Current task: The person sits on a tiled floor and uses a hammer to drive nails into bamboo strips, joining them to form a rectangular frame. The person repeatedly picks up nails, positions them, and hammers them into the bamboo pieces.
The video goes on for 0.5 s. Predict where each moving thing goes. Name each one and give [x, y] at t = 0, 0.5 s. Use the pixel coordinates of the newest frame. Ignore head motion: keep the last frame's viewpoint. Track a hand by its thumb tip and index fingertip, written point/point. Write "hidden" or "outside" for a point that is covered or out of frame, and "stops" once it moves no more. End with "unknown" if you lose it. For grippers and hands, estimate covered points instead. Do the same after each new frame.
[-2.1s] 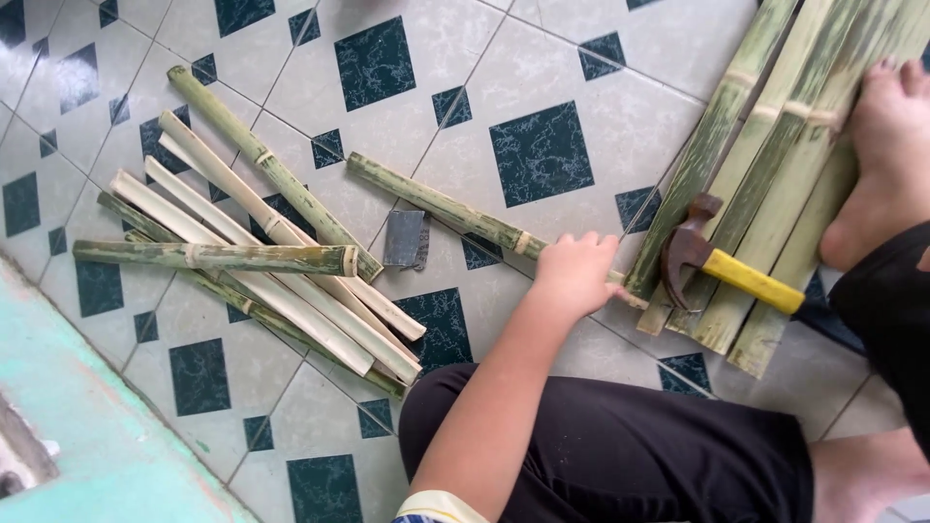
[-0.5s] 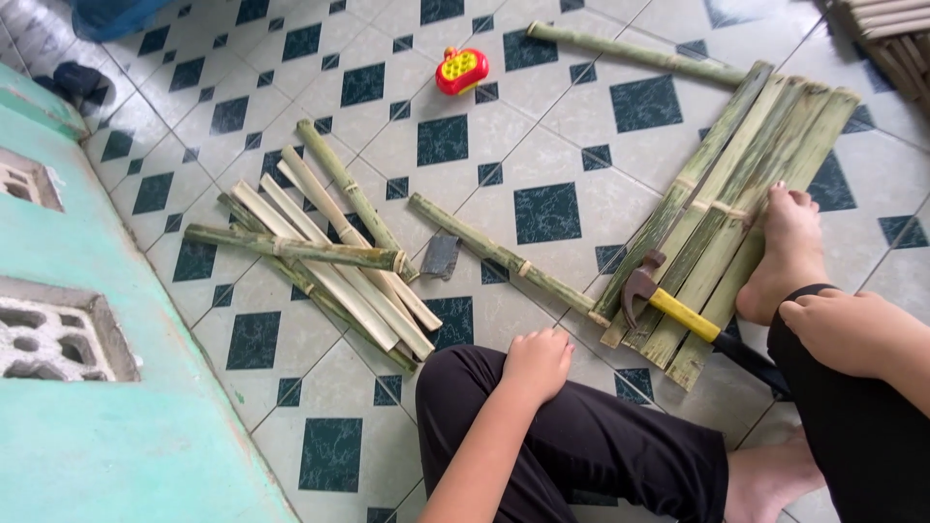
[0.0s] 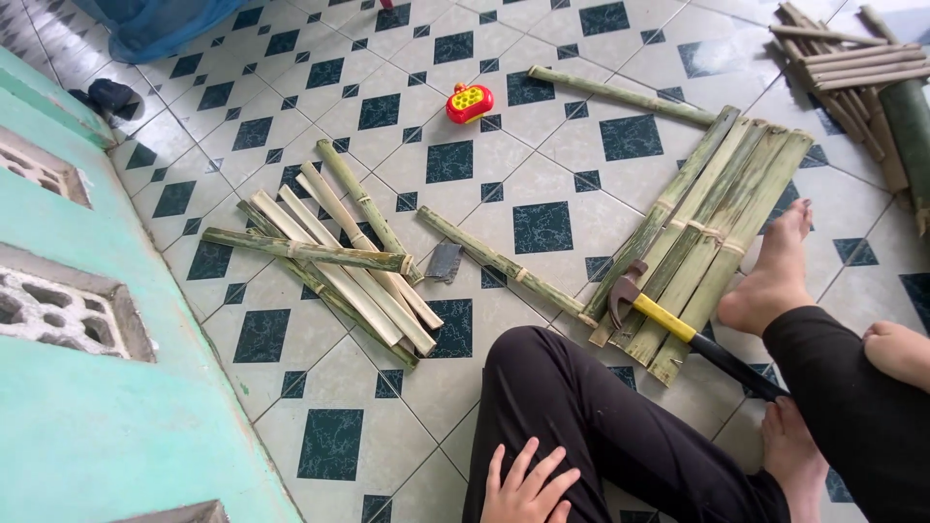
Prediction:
left hand: [566, 493]/[574, 469] [576, 418]/[567, 410]
right hand: [765, 243]/[789, 234] [625, 367]/[669, 338]

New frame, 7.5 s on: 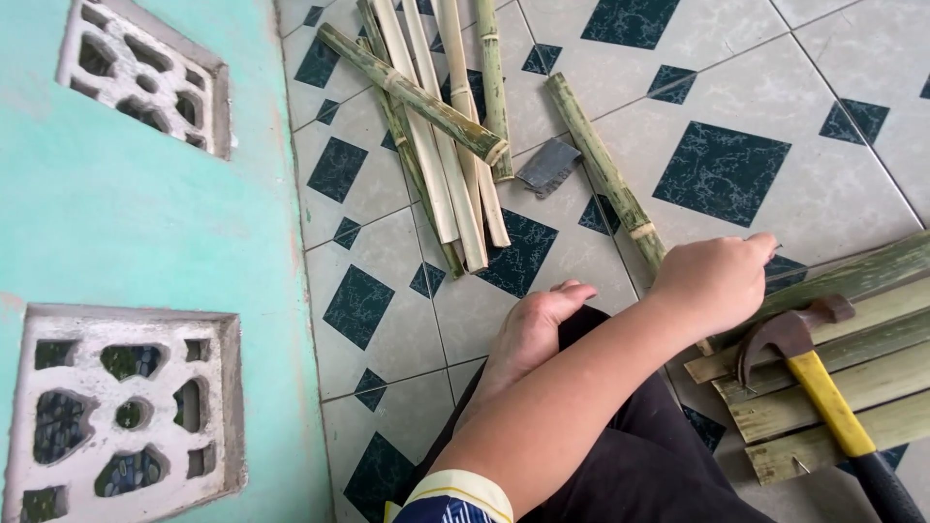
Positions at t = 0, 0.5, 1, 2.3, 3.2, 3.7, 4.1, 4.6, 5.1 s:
claw hammer with yellow and black handle: [840, 421] [840, 421] [838, 391] outside outside outside outside outside outside
small metal nail: [776, 247] [787, 229] [766, 259] hidden [776, 326] [790, 281] [811, 285] [820, 282] [822, 283]
left hand: [748, 266]/[753, 274] [789, 250]/[802, 244] [763, 266]/[764, 266] [701, 368]/[685, 366] [765, 327]/[779, 342] [800, 287]/[792, 301] [810, 280]/[812, 280] [818, 282]/[819, 288] [816, 282]/[817, 292]

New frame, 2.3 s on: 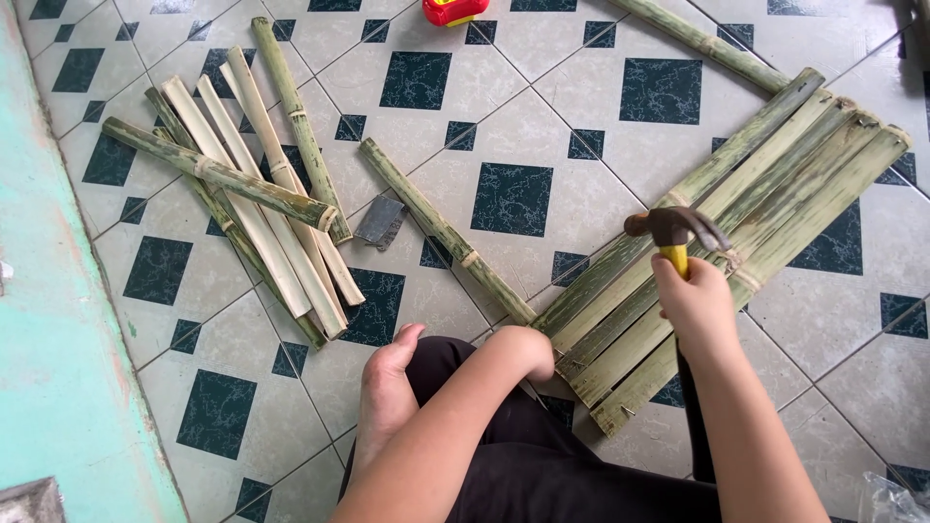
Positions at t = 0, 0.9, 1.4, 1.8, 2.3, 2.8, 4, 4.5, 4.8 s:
claw hammer with yellow and black handle: [684, 320] [788, 317] [767, 312] [743, 309] [723, 304] [718, 306] [707, 297] stops
small metal nail: hidden [569, 318] [567, 282] [585, 279] [590, 275] [591, 276] [584, 277] stops
left hand: [535, 368]/[528, 368] [563, 321]/[574, 330] [573, 285]/[572, 296] [583, 275]/[585, 275] [589, 275]/[592, 279] [587, 276]/[591, 283] [581, 279]/[583, 285] stops
right hand: [658, 264]/[657, 283] [825, 223]/[813, 255] [743, 248]/[753, 303] [714, 250]/[729, 301] [691, 251]/[709, 293] [684, 253]/[703, 293] [676, 263]/[697, 298] stops

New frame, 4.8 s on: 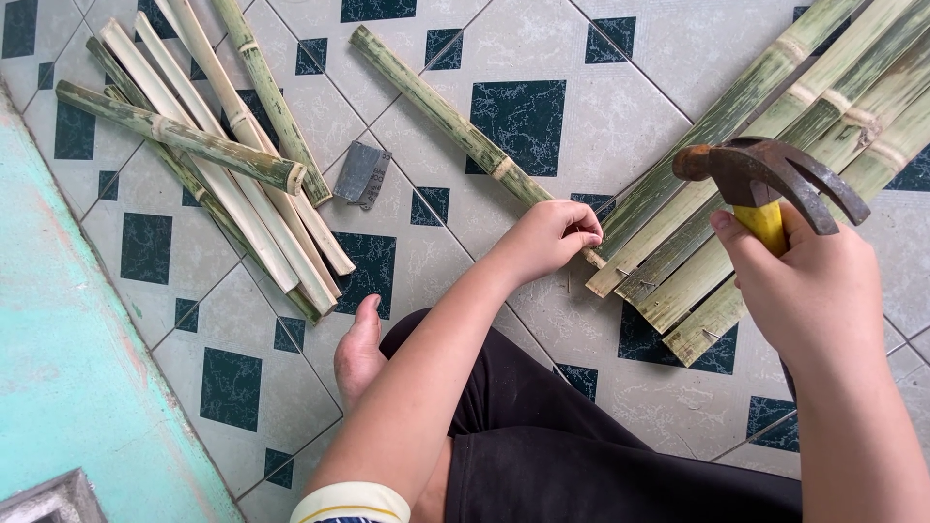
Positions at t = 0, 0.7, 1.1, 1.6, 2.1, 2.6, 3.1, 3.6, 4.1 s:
claw hammer with yellow and black handle: [772, 273] [770, 274] [775, 275] [769, 280] [769, 296] [730, 333] [711, 333] [703, 329] [703, 329]
left hand: [596, 238]/[598, 246] [591, 236]/[591, 241] [593, 240]/[593, 246] [592, 241]/[590, 245] [591, 244]/[590, 252] [588, 257]/[591, 254] [592, 257]/[595, 248] stops
right hand: [723, 220]/[757, 273] [727, 225]/[758, 270] [727, 220]/[756, 271] [722, 223]/[761, 277] [713, 257]/[726, 285] [648, 288]/[687, 308] [630, 290]/[675, 299] [623, 292]/[669, 307] [620, 292]/[667, 297]

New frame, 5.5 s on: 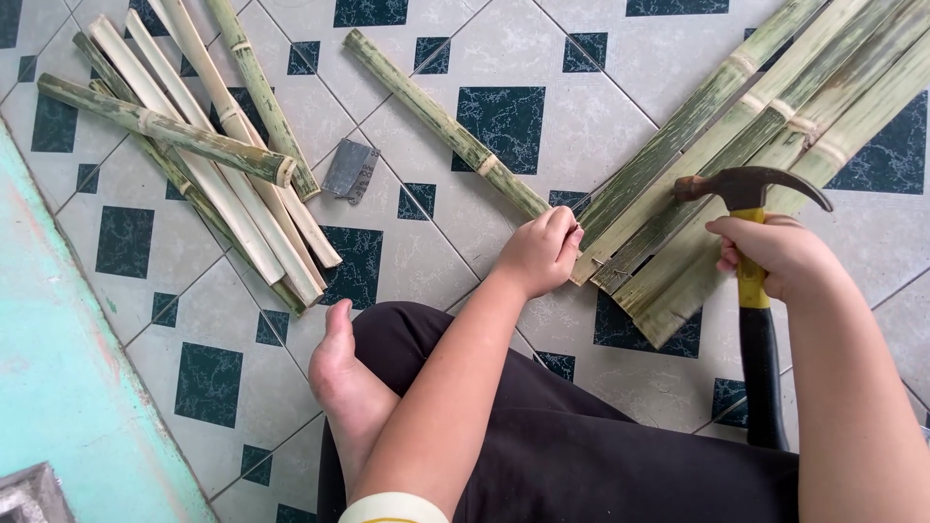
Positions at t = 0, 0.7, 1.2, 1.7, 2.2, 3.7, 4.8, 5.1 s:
claw hammer with yellow and black handle: [753, 291] [757, 292] [775, 274] [871, 231] [904, 267] [780, 359] [778, 360] [784, 342]
left hand: [577, 233]/[570, 238] [583, 227]/[575, 230] [576, 239]/[571, 229] [642, 369]/[712, 294] [677, 358]/[698, 321] [608, 342]/[619, 349] [628, 334]/[616, 340] [615, 330]/[613, 330]
right hand: [707, 225]/[725, 234] [716, 232]/[729, 258] [724, 229]/[737, 228] [818, 194]/[826, 209] [824, 199]/[841, 211] [761, 361]/[736, 373] [757, 367]/[725, 380] [743, 355]/[737, 366]

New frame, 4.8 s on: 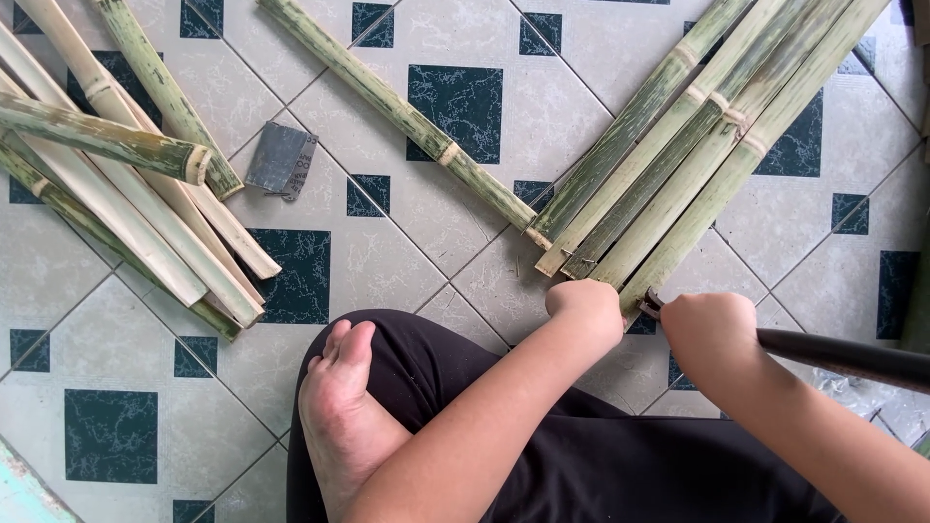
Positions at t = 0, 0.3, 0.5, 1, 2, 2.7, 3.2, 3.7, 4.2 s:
claw hammer with yellow and black handle: [744, 334] [741, 316] [713, 287] [720, 306] [748, 361] [783, 337] [747, 340] [694, 326] [707, 265]
left hand: [610, 323]/[597, 329] [598, 321]/[593, 320] [599, 318]/[594, 318] [615, 319]/[595, 318] [628, 322]/[586, 325] [612, 317]/[589, 323] [631, 320]/[591, 319] [618, 325]/[590, 315] [618, 321]/[594, 320]
right hand: [726, 342]/[700, 357] [706, 331]/[703, 341] [698, 313]/[693, 330] [719, 322]/[716, 332] [828, 430]/[874, 411] [812, 307]/[805, 355] [725, 303]/[731, 355] [675, 286]/[678, 330] [680, 205]/[689, 260]

